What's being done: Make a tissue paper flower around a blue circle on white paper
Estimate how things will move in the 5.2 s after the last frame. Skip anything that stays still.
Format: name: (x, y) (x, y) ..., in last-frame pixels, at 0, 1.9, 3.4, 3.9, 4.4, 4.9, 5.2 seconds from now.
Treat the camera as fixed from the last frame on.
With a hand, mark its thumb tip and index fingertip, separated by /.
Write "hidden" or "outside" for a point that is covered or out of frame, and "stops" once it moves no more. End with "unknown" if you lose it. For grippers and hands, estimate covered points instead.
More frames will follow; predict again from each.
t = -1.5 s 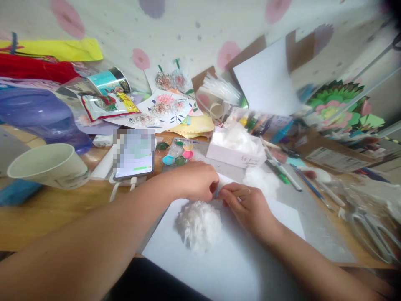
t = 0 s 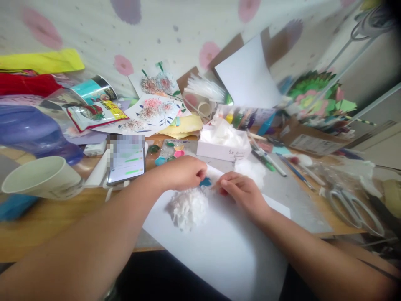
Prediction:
white paper sheet with tissue flowers: (216, 230) (298, 229) (216, 227) (232, 206) (236, 199) (238, 201) (242, 196)
wooden stick tool: (222, 183) hidden hidden (238, 150) hidden hidden hidden
white box of tissue pieces: (223, 144) (223, 144) (231, 127) (226, 142) (233, 140) (237, 140) (237, 140)
left hand: (196, 180)/(198, 184) (224, 193)/(223, 192) (178, 236)/(176, 231) (206, 196)/(196, 197) (207, 186)/(199, 190) (205, 188)/(199, 178) (208, 195)/(207, 192)

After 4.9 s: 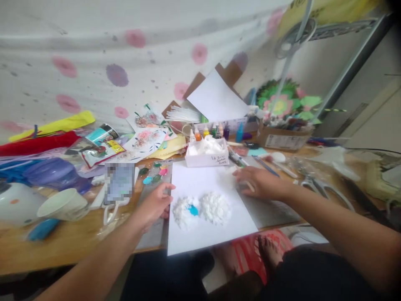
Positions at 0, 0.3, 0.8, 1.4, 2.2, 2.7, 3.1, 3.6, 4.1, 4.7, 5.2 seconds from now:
wooden stick tool: hidden hidden (248, 178) (243, 175) (224, 194) (225, 184) (222, 195) (221, 197) stops
left hand: (177, 198)/(176, 191) (181, 203)/(182, 201) (205, 182)/(207, 177) (205, 186)/(208, 174) (198, 211)/(197, 218) (206, 204)/(203, 210) (202, 204)/(202, 209) (203, 205)/(200, 210) (205, 203)/(199, 211) (204, 208)/(200, 209) (205, 204)/(203, 207)
right hand: (244, 190)/(238, 182) (241, 179)/(238, 179) (238, 176)/(237, 177) (229, 176)/(230, 177) (214, 198)/(214, 202) (215, 187)/(219, 191) (216, 198)/(216, 200) (216, 200)/(215, 202) (212, 201)/(212, 203) stops

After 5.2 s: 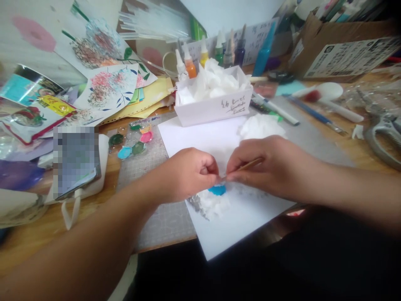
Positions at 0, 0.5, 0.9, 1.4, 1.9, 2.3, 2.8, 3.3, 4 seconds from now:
wooden stick tool: (244, 168) (253, 167) (249, 168) (252, 172) (260, 167) (259, 169) (253, 172) (330, 76) (292, 116)
left hand: (218, 181)/(215, 183) (213, 184)/(214, 186) (215, 184)/(214, 185) (215, 187)/(218, 190) (208, 181)/(224, 188) (214, 183)/(220, 188) (214, 177)/(212, 179) (214, 182)/(223, 179) (210, 168)/(217, 170)
right hand: (232, 177)/(231, 181) (237, 177)/(238, 180) (237, 176)/(238, 179) (241, 182)/(241, 184) (244, 177)/(248, 180) (244, 180)/(248, 182) (241, 181)/(241, 182) (314, 88)/(300, 90) (283, 123)/(280, 124)

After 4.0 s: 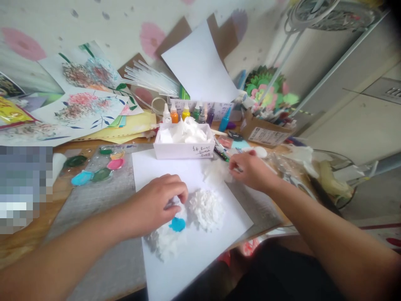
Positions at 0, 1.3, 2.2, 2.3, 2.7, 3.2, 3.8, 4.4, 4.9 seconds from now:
wooden stick tool: (239, 167) (208, 182) (200, 210) (200, 211) (203, 202) (202, 210) (250, 163) (232, 181) (215, 199)
left hand: (176, 204)/(182, 206) (182, 216)/(182, 214) (177, 214)/(182, 213) (178, 213)/(182, 213) (175, 220)/(180, 216) (174, 215)/(178, 215) (182, 213)/(179, 208) (181, 207)/(178, 205) (180, 209)/(182, 207)
right hand: (234, 171)/(232, 171) (205, 215)/(197, 197) (196, 218)/(190, 222) (195, 217)/(189, 222) (199, 211)/(198, 218) (199, 216)/(193, 217) (243, 153)/(241, 163) (236, 171)/(231, 169) (206, 211)/(213, 215)

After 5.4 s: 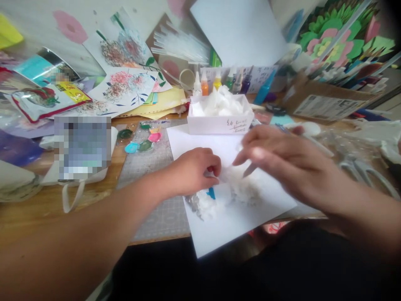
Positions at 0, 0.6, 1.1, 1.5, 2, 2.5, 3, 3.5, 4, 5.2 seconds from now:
wooden stick tool: (250, 169) (242, 185) (268, 161) (310, 124) hidden hidden hidden (294, 146) (229, 181) (243, 183)
small white tissue piece: hidden hidden hidden hidden hidden hidden (268, 155) (277, 168) (219, 186) (215, 189)
left hand: (216, 180)/(216, 178) (215, 181)/(216, 178) (220, 187)/(220, 177) (221, 196)/(227, 189) (219, 185)/(220, 187) (210, 184)/(220, 200) (213, 179)/(224, 194) (216, 181)/(223, 189) (217, 187)/(220, 187) (218, 197)/(222, 188)
right hand: (245, 158)/(240, 177) (230, 190)/(226, 193) (255, 161)/(257, 180) (296, 129)/(294, 142) (272, 153)/(270, 149) (273, 154)/(270, 148) (274, 151)/(275, 150) (273, 165)/(278, 165) (227, 184)/(228, 185) (231, 190)/(227, 193)

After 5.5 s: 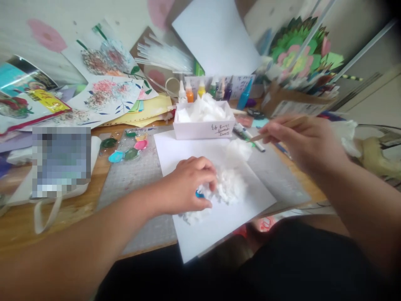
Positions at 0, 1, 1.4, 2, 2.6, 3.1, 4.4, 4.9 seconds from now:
wooden stick tool: (279, 129) (224, 197) (243, 180) (225, 190) (228, 195) (228, 187) (270, 137) (266, 136)
small white tissue piece: hidden (210, 183) (205, 192) (203, 193) (200, 192) (201, 188) hidden hidden
left hand: (209, 203)/(213, 195) (202, 191)/(204, 191) (203, 190)/(204, 193) (205, 192)/(204, 192) (204, 190)/(205, 191) (202, 198)/(210, 189) (205, 191)/(203, 194) (205, 191)/(203, 194)
right hand: (265, 129)/(263, 139) (226, 191)/(223, 196) (234, 174)/(230, 194) (214, 196)/(210, 202) (216, 199)/(211, 204) (219, 193)/(214, 199) (258, 146)/(259, 148) (256, 145)/(259, 149)

